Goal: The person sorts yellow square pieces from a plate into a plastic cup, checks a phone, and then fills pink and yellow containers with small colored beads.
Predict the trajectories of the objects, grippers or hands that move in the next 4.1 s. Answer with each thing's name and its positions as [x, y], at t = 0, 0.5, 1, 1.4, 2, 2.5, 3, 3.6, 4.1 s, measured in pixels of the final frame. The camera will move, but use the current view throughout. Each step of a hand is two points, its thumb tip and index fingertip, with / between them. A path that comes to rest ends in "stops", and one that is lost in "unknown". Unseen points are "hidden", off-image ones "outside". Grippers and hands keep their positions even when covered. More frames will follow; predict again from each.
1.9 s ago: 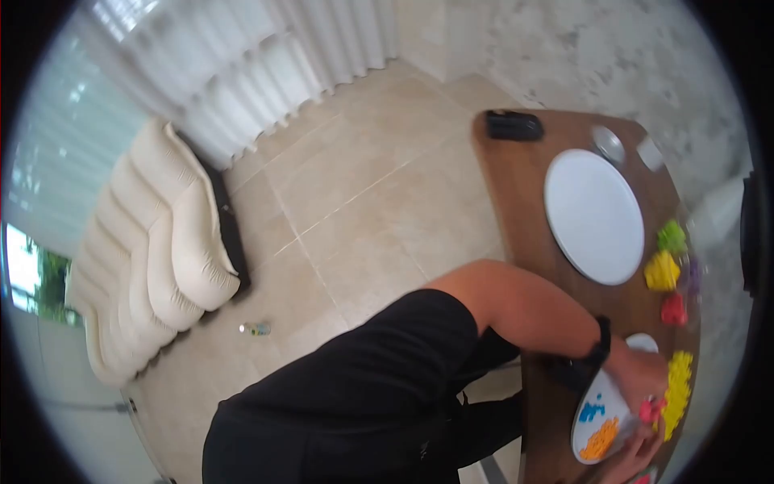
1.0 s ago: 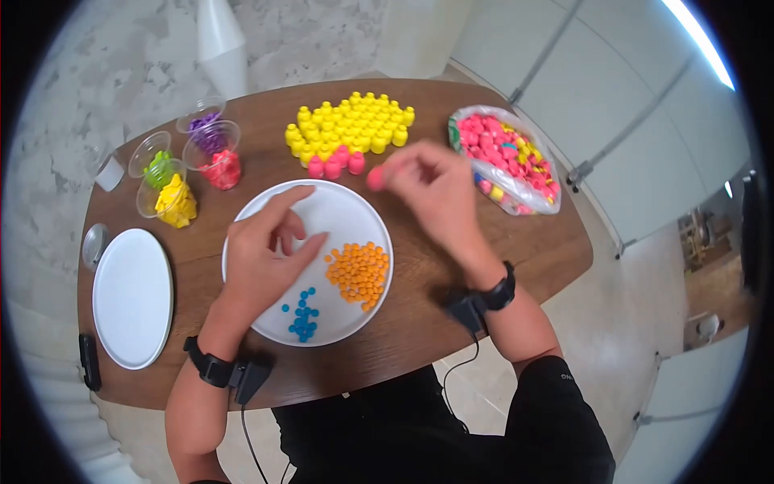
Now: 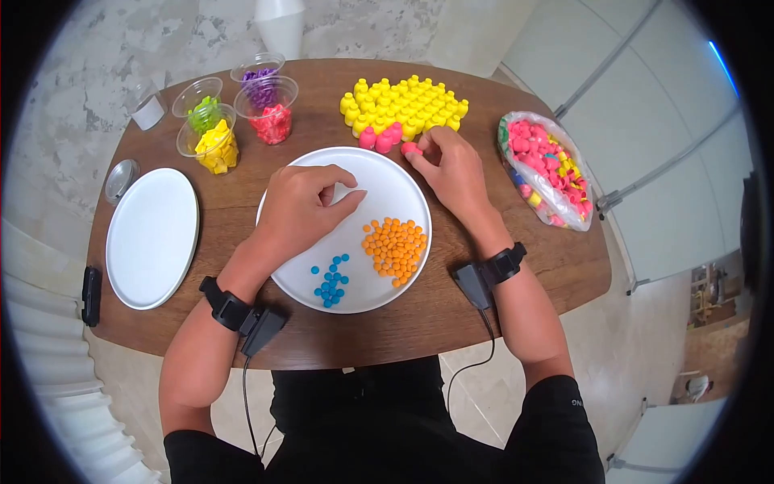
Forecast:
small pink bottle: [410, 150] [406, 148] [414, 145] [365, 195] [355, 205] [359, 202] [365, 211] stops
left hand: [354, 195]/[349, 187] [356, 199]/[350, 191] [356, 201]/[355, 177] [357, 211]/[362, 183] [355, 217]/[351, 201] [360, 217]/[356, 201] [360, 221]/[362, 200] stops
right hand: [411, 154]/[422, 147] [412, 163]/[424, 158] [416, 154]/[431, 159] [375, 194]/[390, 192] [363, 203]/[362, 196] [367, 193]/[366, 193] [391, 192]/[391, 188] [385, 209]/[385, 204] [381, 215]/[383, 207]

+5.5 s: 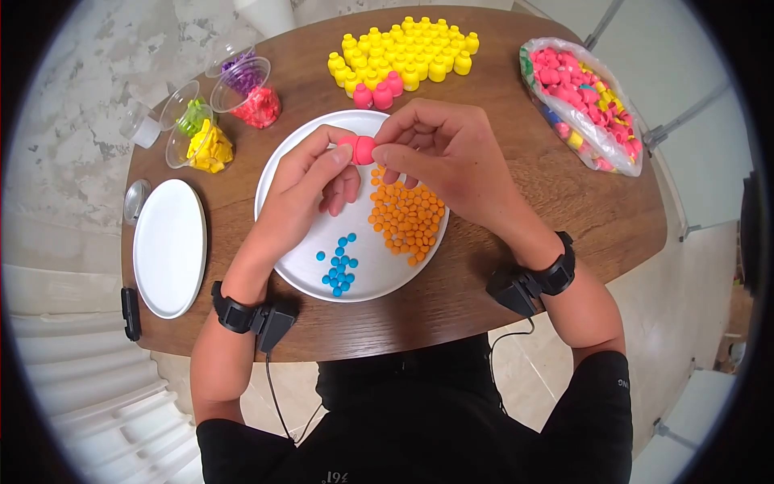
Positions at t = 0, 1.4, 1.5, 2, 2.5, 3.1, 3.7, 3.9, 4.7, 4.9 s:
small yellow bottle: [437, 71] [451, 81] [450, 84] [360, 171] [363, 175] [358, 179] [319, 258] [321, 271] [319, 268] [313, 236]
left hand: [344, 145]/[365, 153] [357, 173]/[364, 150] [360, 176]/[364, 149] [368, 188]/[372, 149] [372, 196]/[373, 161] [362, 195]/[362, 169] [317, 272]/[325, 242] [317, 285]/[321, 257] [314, 284]/[328, 247] [314, 255]/[315, 222]
right hand: [379, 153]/[380, 149] [444, 89]/[454, 67] [448, 90]/[459, 77] [374, 170]/[379, 160] [378, 164]/[373, 162] [372, 184]/[372, 169] [343, 265]/[342, 250] [348, 281]/[346, 265] [358, 267]/[361, 257] [354, 234]/[355, 226]

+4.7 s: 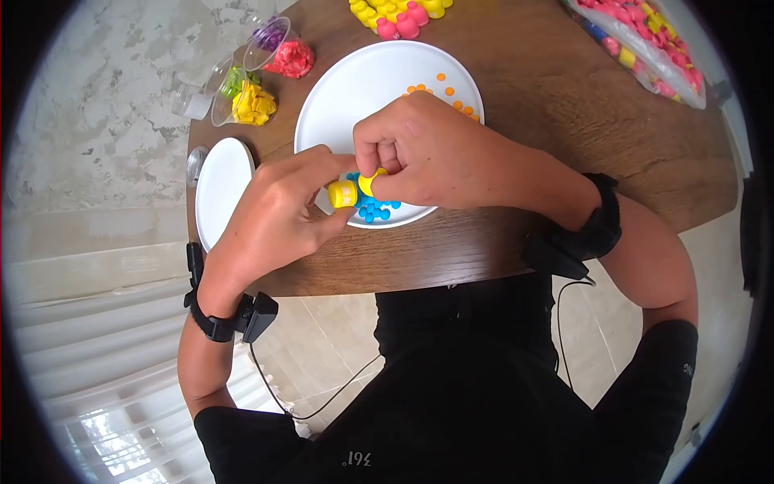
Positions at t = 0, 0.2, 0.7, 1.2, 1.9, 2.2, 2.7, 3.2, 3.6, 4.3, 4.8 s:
small yellow bottle: [342, 194] [332, 160] [363, 85] [377, 83] hidden hidden hidden hidden hidden hidden hidden
small yellow bottle: hidden hidden outside outside outside [504, 8] [484, 8] [452, 11] [452, 11] [487, 22] [387, 89]
yellow bottle cap: hidden hidden hidden hidden outside outside [413, 33] [381, 93] [377, 76] [326, 76] [330, 73]
left hand: [341, 211]/[352, 172] [337, 181]/[334, 148] [372, 104]/[351, 78] [383, 108]/[361, 62] [352, 87]/[334, 50] [356, 91]/[343, 62] [386, 116]/[380, 72] [387, 118]/[383, 90] [383, 110]/[377, 62] [336, 87]/[328, 71] [335, 84]/[325, 72]
right hand: [377, 189]/[384, 179] [367, 153]/[371, 146] [389, 76]/[385, 80] [397, 62]/[398, 64] outside [503, 4]/outside [415, 46]/[415, 30] [381, 104]/[374, 82] [377, 54]/[375, 53] [489, 38]/[487, 14] [397, 107]/[385, 78]

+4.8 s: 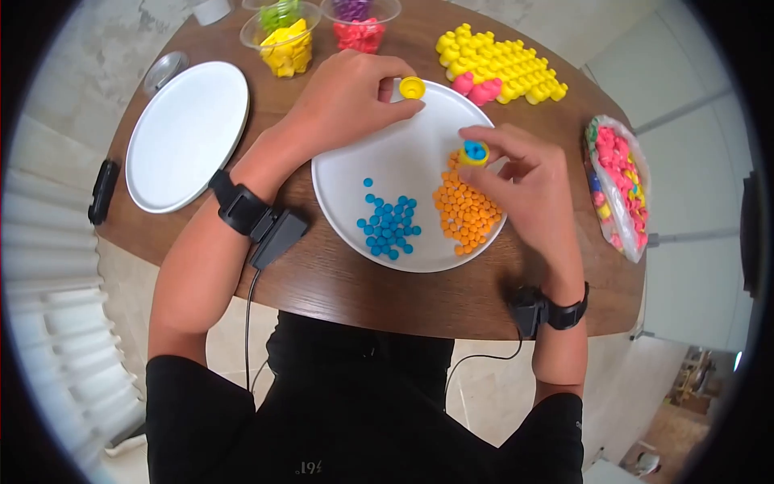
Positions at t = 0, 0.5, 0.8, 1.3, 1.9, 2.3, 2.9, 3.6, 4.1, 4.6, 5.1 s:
small yellow bottle: [474, 152] [413, 212] [407, 217] [444, 169] [462, 143] [458, 145] [474, 159] hidden hidden hidden hidden
yellow bottle cap: [412, 88] [419, 99] [420, 100] [422, 108] [443, 143] [439, 146] [452, 156] hidden hidden hidden hidden
left hand: [411, 102]/[406, 83] [418, 113]/[409, 91] [418, 115]/[410, 91] [420, 122]/[415, 97] [439, 163]/[448, 130] [440, 165]/[435, 136] [448, 172]/[456, 142] [419, 150]/[387, 137] [449, 178]/[394, 184] [454, 170]/[402, 174] [450, 213]/[368, 210]
right hand: [469, 171]/[471, 138] [420, 226]/[409, 196] [412, 232]/[405, 204] [432, 195]/[439, 165] [456, 157]/[460, 123] [455, 162]/[457, 125] [464, 171]/[472, 146] [568, 131]/[574, 127] [449, 167]/[460, 160] [455, 180]/[464, 169] [433, 226]/[439, 214]

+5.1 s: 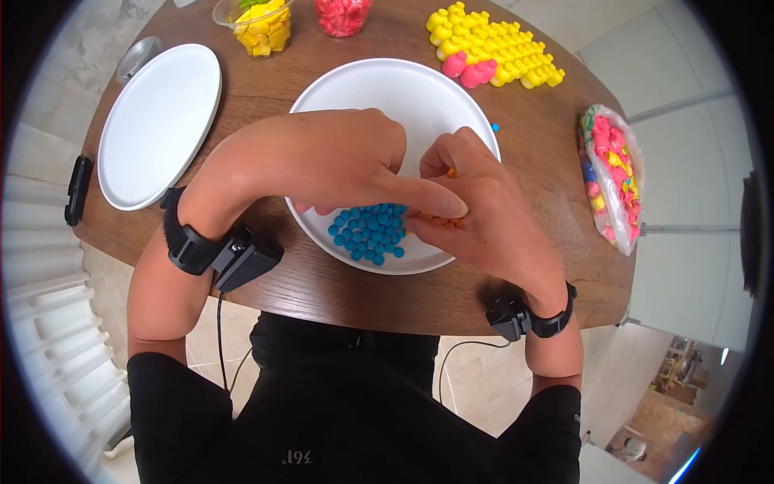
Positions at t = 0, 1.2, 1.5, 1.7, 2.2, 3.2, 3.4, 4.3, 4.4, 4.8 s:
small pink bottle: [470, 76] [470, 76] [470, 76] [470, 76] [470, 76] [470, 76] [476, 83] [437, 131] stops
left hand: [441, 206]/[350, 203] [457, 226]/[369, 242] [427, 147]/[357, 182] [418, 170]/[384, 194] [434, 121]/[394, 155] [460, 120]/[398, 158] [459, 110]/[390, 145] [427, 154]/[446, 123] [423, 151]/[438, 121] [437, 150]/[444, 122]
right hand: [421, 219]/[428, 206] [497, 131]/[499, 118] [499, 131]/[500, 126] [501, 134]/[502, 133] [495, 140]/[500, 136] [484, 104]/[489, 64] [482, 91]/[486, 73] [445, 130]/[452, 125] [442, 127]/[446, 121] [463, 115]/[454, 113]

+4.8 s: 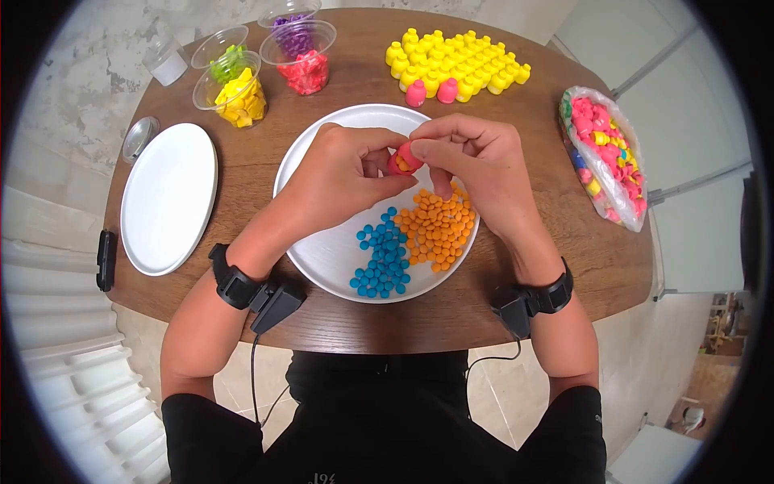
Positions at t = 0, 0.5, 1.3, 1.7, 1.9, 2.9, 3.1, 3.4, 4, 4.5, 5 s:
small pink bottle: [404, 160] [397, 166] [412, 186] [427, 193] [427, 192] [403, 152] [405, 148] [419, 145] hidden hidden hidden
small pink bottle: [447, 91] [447, 91] [447, 91] [447, 91] [447, 91] [447, 91] [447, 91] [447, 91] [447, 91] [448, 91] [442, 134]
left hand: [407, 183]/[410, 154] [401, 184]/[404, 156] [411, 204]/[431, 179] [421, 198]/[444, 184] [419, 195]/[443, 181] [400, 171]/[411, 133] [405, 169]/[415, 127] [413, 165]/[424, 118] [405, 158]/[413, 118] [390, 147]/[391, 121] [414, 180]/[418, 138]
right hand: [416, 147]/[410, 146] [414, 155]/[410, 153] [445, 181]/[443, 178] [459, 168]/[459, 164] [461, 163]/[464, 161] [424, 160]/[425, 153] [416, 159]/[420, 141] [419, 151]/[421, 138] [610, 136]/[618, 129] [455, 95]/[458, 78] [448, 132]/[451, 127]

